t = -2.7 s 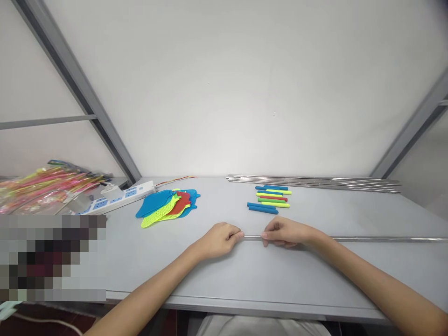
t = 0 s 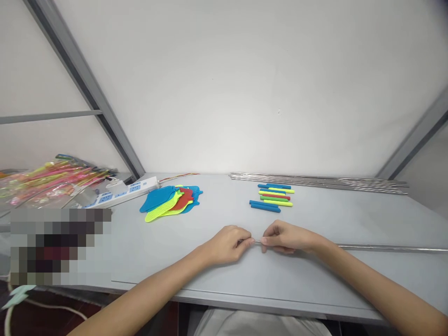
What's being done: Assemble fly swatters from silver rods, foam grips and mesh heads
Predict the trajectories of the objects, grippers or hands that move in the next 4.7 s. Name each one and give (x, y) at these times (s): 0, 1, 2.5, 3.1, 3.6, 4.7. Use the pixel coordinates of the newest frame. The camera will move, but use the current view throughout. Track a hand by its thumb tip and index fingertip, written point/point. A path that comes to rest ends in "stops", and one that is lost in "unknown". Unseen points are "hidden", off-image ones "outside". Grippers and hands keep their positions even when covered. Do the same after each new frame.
silver metal rod: (343, 246) (332, 242) (346, 249) (343, 244) (342, 243) (345, 245)
left hand: (253, 242)/(241, 250) (244, 228)/(238, 233) (245, 229)/(237, 236) (247, 234)/(238, 240) (249, 238)/(240, 243) (252, 235)/(240, 244)
right hand: (264, 242)/(266, 255) (271, 226)/(271, 244) (264, 230)/(272, 244) (265, 232)/(273, 247) (264, 235)/(271, 249) (265, 235)/(270, 248)

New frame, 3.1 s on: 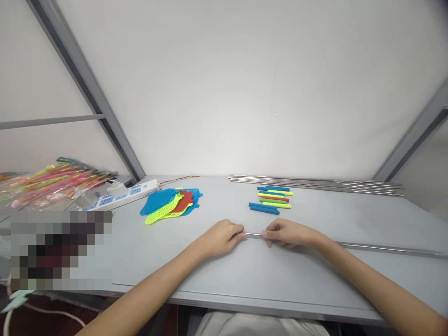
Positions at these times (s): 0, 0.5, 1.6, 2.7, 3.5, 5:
right hand: (264, 234)/(272, 249) (263, 237)/(270, 250) (264, 236)/(269, 250) (268, 238)/(271, 248) (267, 240)/(271, 252) (268, 243)/(270, 254)

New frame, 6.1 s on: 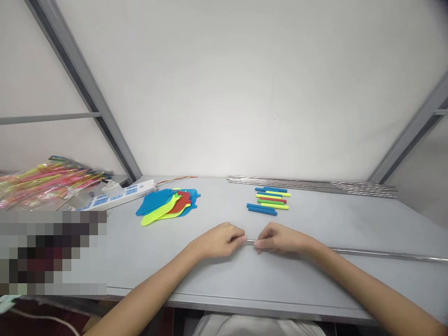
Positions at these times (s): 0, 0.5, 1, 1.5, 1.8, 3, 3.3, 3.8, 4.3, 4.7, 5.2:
silver metal rod: (337, 250) (331, 254) (318, 229) (324, 230) (320, 234) (317, 257) (317, 256) (313, 253) (311, 251) (307, 247) (307, 246)
left hand: (247, 241)/(236, 250) (250, 241)/(247, 244) (231, 214)/(230, 218) (235, 221)/(238, 221) (250, 238)/(256, 217) (260, 245)/(243, 245) (260, 243)/(246, 242) (260, 242)/(254, 237) (262, 242)/(254, 242) (259, 238)/(236, 243) (259, 239)/(240, 248)
right hand: (258, 247)/(262, 256) (261, 247)/(267, 255) (280, 223)/(281, 231) (281, 224)/(283, 233) (277, 231)/(279, 240) (260, 239)/(265, 255) (258, 239)/(262, 255) (259, 239)/(261, 255) (260, 238)/(262, 253) stops

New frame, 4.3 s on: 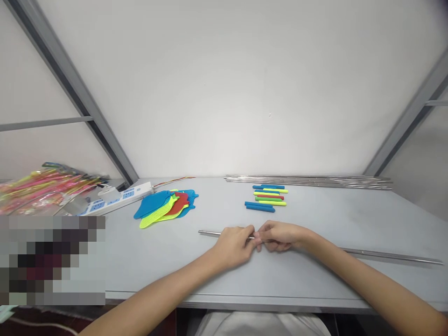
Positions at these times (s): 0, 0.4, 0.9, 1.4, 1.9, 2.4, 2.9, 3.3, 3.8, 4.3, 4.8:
silver metal rod: (308, 245) (304, 241) (304, 241) (306, 242) (309, 243) (301, 236) (284, 220) stops
left hand: (260, 239)/(252, 240) (257, 236)/(235, 241) (257, 236)/(238, 246) (256, 238)/(242, 246) (256, 238)/(244, 245) (252, 232)/(238, 240) (241, 226)/(232, 230) stops
right hand: (257, 235)/(260, 250) (257, 231)/(258, 246) (258, 233)/(260, 247) (258, 233)/(260, 248) (259, 233)/(261, 249) (266, 235)/(269, 242) (289, 221)/(293, 227) (292, 218)/(299, 225) (287, 219)/(299, 226) (284, 221)/(295, 227) (281, 221)/(294, 228)

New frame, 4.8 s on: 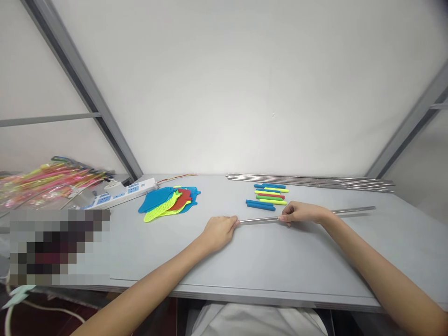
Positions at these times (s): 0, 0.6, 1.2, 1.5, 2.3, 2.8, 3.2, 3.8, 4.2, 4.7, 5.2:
silver metal rod: (286, 217) (284, 218) (287, 217) (289, 216) (294, 214) (297, 212) (300, 215) (309, 217) (312, 218) (311, 218) (308, 224)
left hand: (239, 222)/(234, 228) (239, 221)/(234, 228) (238, 215)/(232, 223) (237, 217)/(230, 221) (236, 213)/(234, 220) (238, 212)/(238, 220) (240, 220)/(238, 229) (245, 227)/(239, 236) (249, 236)/(243, 243) stops
right hand: (281, 219)/(293, 226) (278, 220)/(286, 228) (277, 217)/(282, 227) (279, 214)/(282, 226) (287, 212)/(289, 224) (293, 211)/(299, 222) (295, 215)/(301, 225) (293, 221)/(298, 231) (296, 222)/(302, 234) (295, 223)/(303, 233) (286, 228)/(295, 239)

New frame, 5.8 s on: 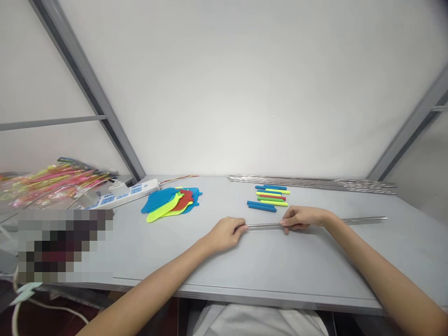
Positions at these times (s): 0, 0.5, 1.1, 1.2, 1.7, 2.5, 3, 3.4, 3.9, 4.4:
silver metal rod: (305, 223) (308, 221) (319, 229) (327, 235) (322, 221) (317, 225) (311, 224) (307, 223) (309, 226) (311, 227)
left hand: (246, 227)/(241, 235) (246, 221)/(243, 228) (238, 222)/(232, 230) (238, 224)/(232, 232) (245, 231)/(240, 238) (246, 231)/(240, 239) (245, 225)/(240, 234) (248, 227)/(242, 235) (247, 225)/(242, 231) (249, 234)/(243, 241)
right hand: (284, 224)/(289, 236) (286, 220)/(290, 232) (284, 225)/(295, 234) (283, 228)/(294, 238) (288, 225)/(296, 235) (280, 226)/(290, 239) (283, 223)/(288, 235) (286, 224)/(290, 234) (279, 225)/(283, 235) (275, 232)/(279, 242)

